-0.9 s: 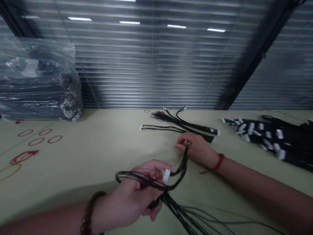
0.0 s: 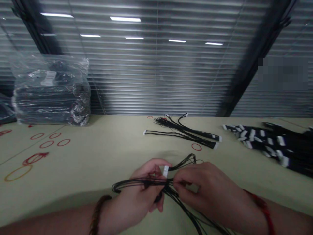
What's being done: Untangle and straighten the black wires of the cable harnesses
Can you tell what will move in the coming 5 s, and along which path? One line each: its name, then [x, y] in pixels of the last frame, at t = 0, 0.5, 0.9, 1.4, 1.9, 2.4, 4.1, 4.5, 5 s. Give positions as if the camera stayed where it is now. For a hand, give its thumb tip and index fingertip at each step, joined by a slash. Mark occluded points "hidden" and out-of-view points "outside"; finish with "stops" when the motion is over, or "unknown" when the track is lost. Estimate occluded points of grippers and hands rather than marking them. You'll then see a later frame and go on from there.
black wire harness with white connector: [166, 183] [163, 177] [165, 178] [165, 183] [166, 183] [168, 185] [161, 174] [166, 181] [164, 175]
left hand: [168, 179]/[168, 172] [167, 171]/[165, 165] [168, 171]/[166, 165] [171, 172]/[169, 170] [171, 173]/[169, 169] [172, 177]/[171, 178] [162, 164]/[161, 161] [164, 176]/[165, 169] [166, 169]/[164, 164]
right hand: [179, 186]/[180, 196] [215, 128]/[211, 138] [247, 100]/[240, 129] [192, 177]/[193, 187] [190, 176]/[193, 187] [187, 176]/[184, 184] unknown

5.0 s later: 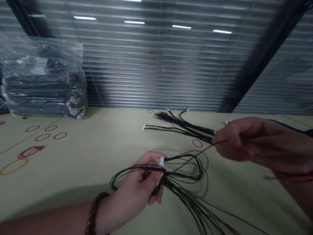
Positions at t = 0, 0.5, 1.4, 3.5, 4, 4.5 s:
black wire harness with white connector: [164, 174] [165, 176] [169, 187] [163, 173] [164, 177] [164, 179]
left hand: [166, 167]/[164, 162] [169, 168]/[165, 165] [177, 177]/[173, 177] [167, 167]/[164, 161] [165, 172]/[164, 165] [168, 174]/[166, 167]
right hand: [219, 132]/[210, 145] [237, 131]/[228, 146] [187, 177]/[185, 184] [271, 98]/[243, 129] [190, 172]/[191, 182] [188, 174]/[190, 186]

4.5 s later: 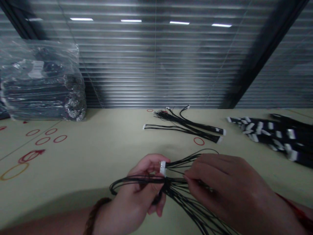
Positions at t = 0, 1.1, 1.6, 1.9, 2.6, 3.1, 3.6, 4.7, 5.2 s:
black wire harness with white connector: [166, 181] [163, 173] [164, 175] [161, 170] [165, 176] [166, 175] [166, 179] [172, 192] [169, 182]
left hand: [169, 176]/[168, 168] [165, 166]/[163, 158] [165, 167]/[163, 159] [162, 164]/[159, 156] [163, 171]/[163, 162] [169, 167]/[166, 161] [170, 172]/[168, 165] [170, 183]/[173, 176] [172, 175]/[170, 171]

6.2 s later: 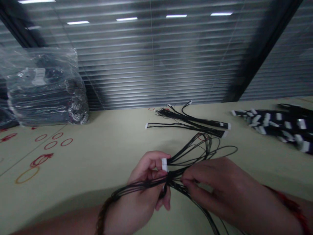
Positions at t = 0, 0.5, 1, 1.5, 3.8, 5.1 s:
black wire harness with white connector: [169, 178] [167, 172] [169, 176] [174, 187] [165, 172] [167, 170]
left hand: [166, 169]/[169, 163] [167, 163]/[165, 157] [169, 168]/[167, 161] [178, 178]/[175, 171] [165, 165]/[164, 156] [168, 164]/[165, 158]

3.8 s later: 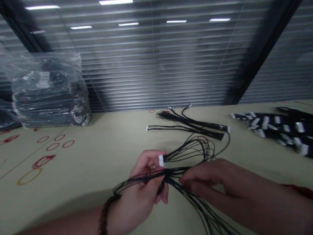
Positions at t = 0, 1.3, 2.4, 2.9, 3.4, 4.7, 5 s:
black wire harness with white connector: [166, 174] [168, 171] [175, 185] [170, 174] [165, 174] [166, 173] [171, 186]
left hand: [165, 167]/[164, 158] [168, 165]/[166, 159] [174, 177]/[176, 172] [170, 167]/[169, 164] [163, 166]/[163, 157] [167, 165]/[165, 157] [171, 177]/[171, 168]

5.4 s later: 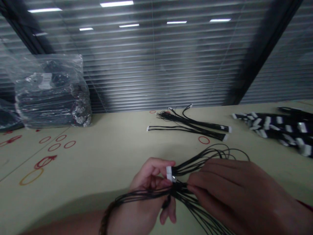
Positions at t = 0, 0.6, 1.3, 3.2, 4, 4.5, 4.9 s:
black wire harness with white connector: [174, 189] [178, 194] [165, 167] [171, 176] [173, 184] [175, 187] [178, 192]
left hand: [173, 178]/[173, 167] [174, 181]/[177, 172] [165, 159]/[163, 155] [170, 166]/[167, 159] [173, 176]/[171, 168] [173, 177]/[172, 170] [174, 181]/[178, 173]
right hand: [198, 185]/[191, 193] [194, 187]/[194, 200] [211, 176]/[206, 173] [247, 140]/[249, 156] [199, 181]/[203, 197] [201, 183]/[209, 204] [199, 191]/[203, 211]

